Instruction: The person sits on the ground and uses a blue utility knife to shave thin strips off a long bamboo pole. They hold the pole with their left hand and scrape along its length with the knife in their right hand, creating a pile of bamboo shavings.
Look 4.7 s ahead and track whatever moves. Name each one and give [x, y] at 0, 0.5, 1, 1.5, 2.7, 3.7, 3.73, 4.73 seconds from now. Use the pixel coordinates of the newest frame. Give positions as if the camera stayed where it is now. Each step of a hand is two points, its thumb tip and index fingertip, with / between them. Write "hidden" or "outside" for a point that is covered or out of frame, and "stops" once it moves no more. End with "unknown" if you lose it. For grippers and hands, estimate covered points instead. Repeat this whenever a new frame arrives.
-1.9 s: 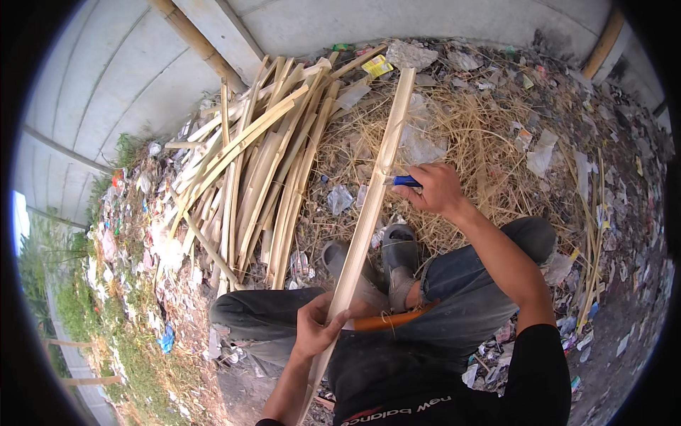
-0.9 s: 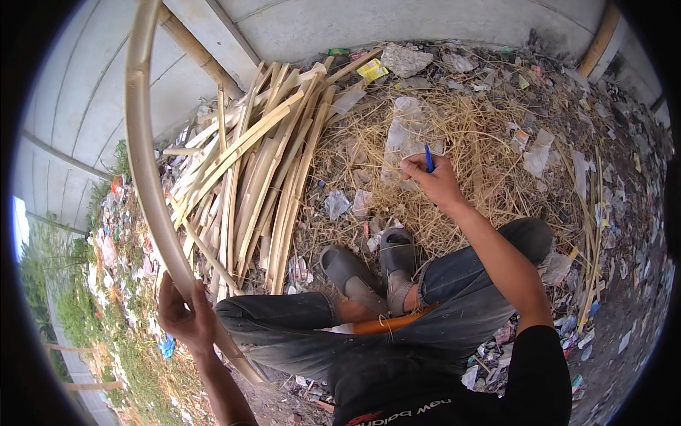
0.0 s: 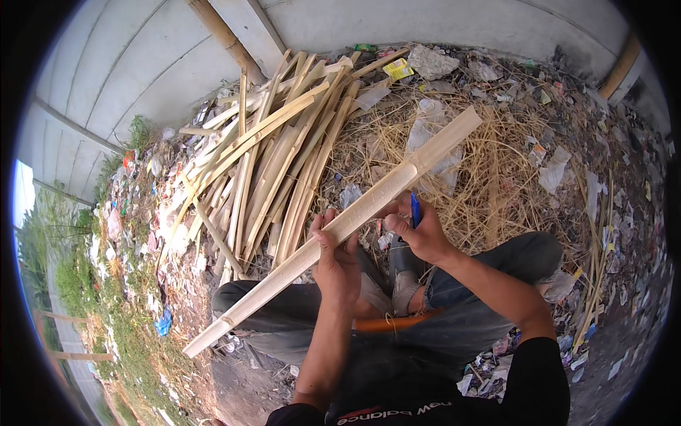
long split bamboo slat: [335, 232] [372, 241] [386, 228] [367, 234] [368, 233] [359, 245] [357, 244] [348, 239]
blue utility knife: [415, 211] [423, 194] [422, 187] [376, 239] [494, 133] [482, 134] [474, 137] [374, 230]
left hand: [313, 232]/[318, 215] [375, 294]/[373, 270] [353, 291]/[358, 298] [353, 276]/[349, 285] [319, 308]/[321, 298] [317, 317]/[316, 306] [319, 314]/[317, 304] [338, 282]/[338, 287]
right hand: [385, 217]/[380, 204] [402, 194]/[407, 210] [404, 185]/[411, 202] [372, 245]/[392, 249] [489, 129]/[492, 156] [475, 131]/[473, 158] [465, 136]/[464, 161] [384, 222]/[401, 221]

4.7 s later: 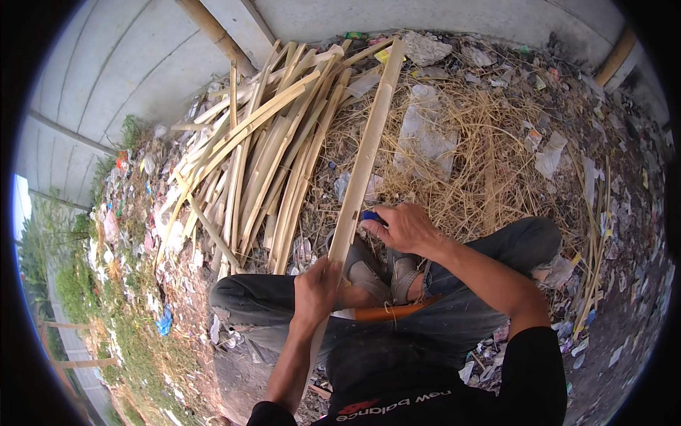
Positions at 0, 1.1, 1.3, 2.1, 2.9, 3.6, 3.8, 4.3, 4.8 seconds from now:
long split bamboo slat: [347, 226] [346, 221] [347, 213] [369, 224] [330, 216] [339, 217] [351, 230] [338, 228] [59, 297]
blue utility knife: [372, 216] [370, 223] [370, 203] [409, 137] [420, 178] [365, 170] [384, 142] [474, 108] [412, 158]
left hand: [337, 271]/[337, 276] [344, 249]/[340, 250] [347, 236]/[344, 239] [358, 270]/[357, 275] [329, 234]/[335, 240] [342, 241]/[340, 249] [350, 262]/[348, 272] [311, 298]/[314, 292] [65, 289]/[59, 289]
right hand: [383, 208]/[400, 207] [378, 227]/[386, 223] [380, 201]/[385, 199] [414, 150]/[420, 150] [428, 195]/[434, 191] [381, 172]/[385, 170] [397, 145]/[402, 141] [471, 122]/[481, 126] [411, 173]/[424, 175]

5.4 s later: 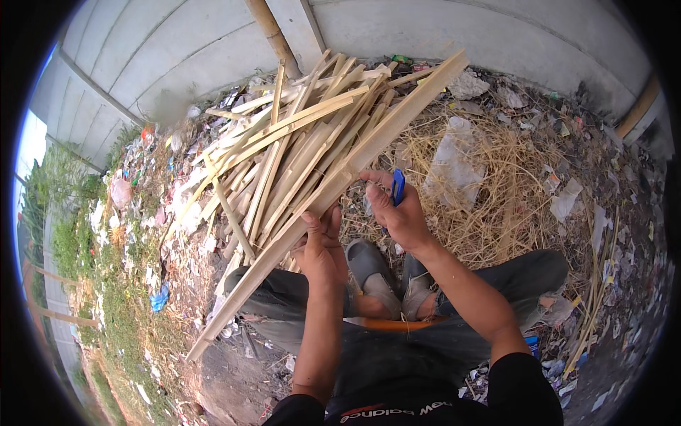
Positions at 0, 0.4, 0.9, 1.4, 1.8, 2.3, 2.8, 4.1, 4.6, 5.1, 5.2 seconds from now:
long split bamboo slat: [314, 208] [377, 226] [382, 227] [379, 239] [387, 249] [373, 265] [370, 228] [371, 230] [373, 246] stops
blue utility knife: [397, 189] [430, 178] [419, 187] [393, 219] [414, 184] [512, 152] [395, 211] [392, 215] [423, 197] [412, 189] [389, 227]
left hand: [303, 213]/[301, 198] [383, 261]/[384, 247] [365, 273]/[360, 279] [376, 245]/[369, 256] [380, 250]/[374, 261] [341, 309]/[341, 312] [367, 233]/[364, 245] [366, 239]/[361, 241] [364, 261]/[361, 258] [364, 263]/[360, 266] [364, 263]/[360, 266]
right hand: [365, 190]/[363, 195] [405, 172]/[408, 192] [402, 198]/[420, 208] [404, 226]/[406, 226] [424, 185]/[425, 186] [507, 164]/[513, 165] [407, 219]/[412, 219] [405, 222]/[409, 222] [431, 208]/[434, 207] [420, 202]/[423, 206] [404, 229]/[407, 232]

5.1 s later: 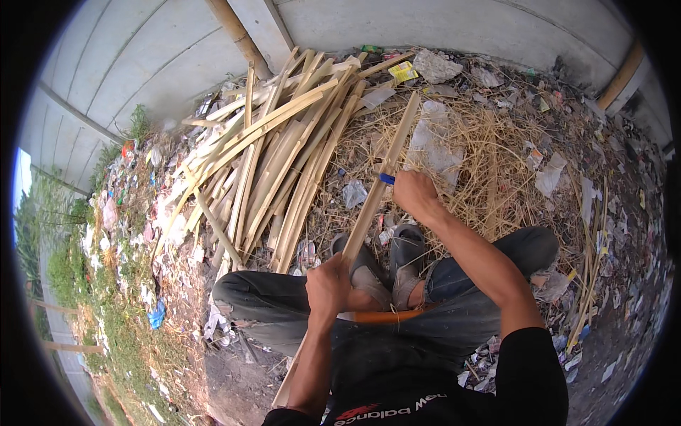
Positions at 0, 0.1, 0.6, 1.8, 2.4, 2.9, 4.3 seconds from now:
long split bamboo slat: [354, 243] [355, 238] [361, 240] [361, 235] [350, 223] [409, 255] [363, 233]
blue utility knife: [388, 179] [369, 219] [427, 155] [383, 182] [362, 220] [430, 140] [397, 149]
left hand: [345, 258]/[342, 261] [346, 259]/[342, 262] [346, 268]/[344, 259] [363, 250]/[351, 239] [353, 237]/[343, 227] [383, 294]/[376, 274] [360, 262]/[353, 249]
right hand: [398, 190]/[401, 194] [384, 220]/[388, 222] [409, 161]/[417, 172] [387, 198]/[394, 200] [371, 222]/[376, 220] [429, 158]/[436, 157] [405, 160]/[407, 159]

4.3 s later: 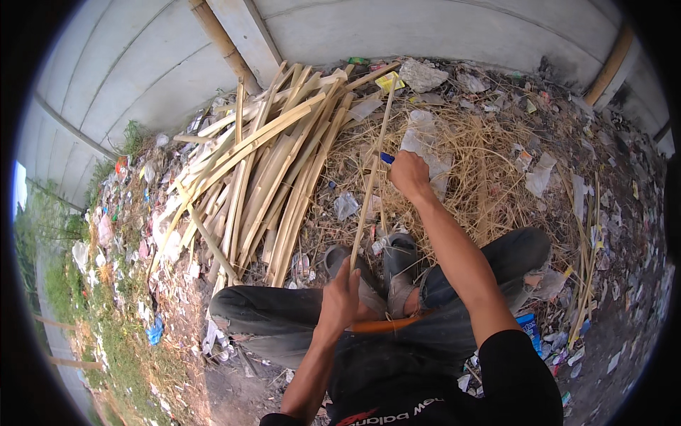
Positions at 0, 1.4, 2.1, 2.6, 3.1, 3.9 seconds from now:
long split bamboo slat: [356, 243] [382, 239] [385, 235] [379, 254] [356, 258] [263, 249]
blue utility knife: [388, 159] [422, 177] [426, 174] [431, 164] [497, 159] [523, 161]
left hand: [355, 272]/[348, 259] outside [228, 343]/[256, 306] [345, 331]/[341, 313] [324, 330]/[322, 317] [261, 325]/[257, 310]
right hand: [396, 170]/[399, 169] [403, 169]/[411, 185] [406, 167]/[407, 179] [415, 163]/[427, 184] [494, 136]/[492, 148] [522, 137]/[515, 145]

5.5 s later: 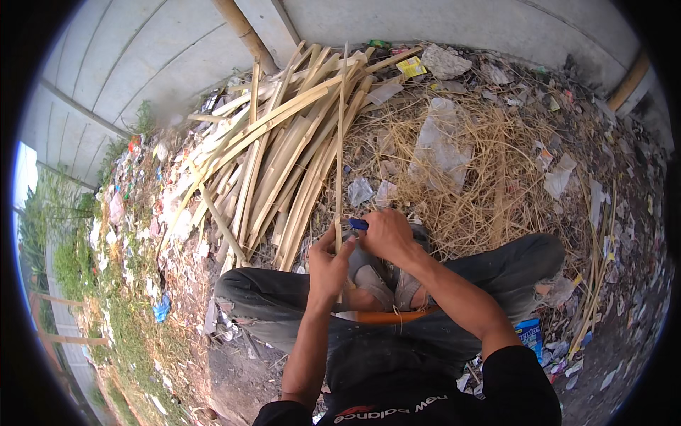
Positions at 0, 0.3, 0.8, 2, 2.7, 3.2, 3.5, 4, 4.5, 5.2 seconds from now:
long split bamboo slat: [338, 202] [345, 202] [416, 238] [345, 200] [368, 205] [369, 211] [395, 232] [406, 208] [408, 195] [408, 196]
blue utility knife: [359, 224] [360, 224] [412, 174] [359, 212] [414, 200] [387, 198] [435, 136] [446, 165] [444, 172] [441, 177]
left hand: [352, 240]/[351, 231] [357, 241]/[352, 227] [397, 300]/[390, 271] [353, 243]/[335, 217] [369, 268]/[358, 236] [369, 275]/[354, 240] [377, 313]/[368, 279] [364, 334]/[370, 309] outside unknown
right hand: [359, 232]/[368, 228] [362, 231]/[370, 229] [407, 190]/[417, 189] [368, 213]/[372, 212] [405, 210]/[411, 207] [390, 208]/[392, 203] [429, 156]/[435, 156] [428, 151]/[435, 169] [423, 164]/[424, 178] [421, 170]/[421, 189]

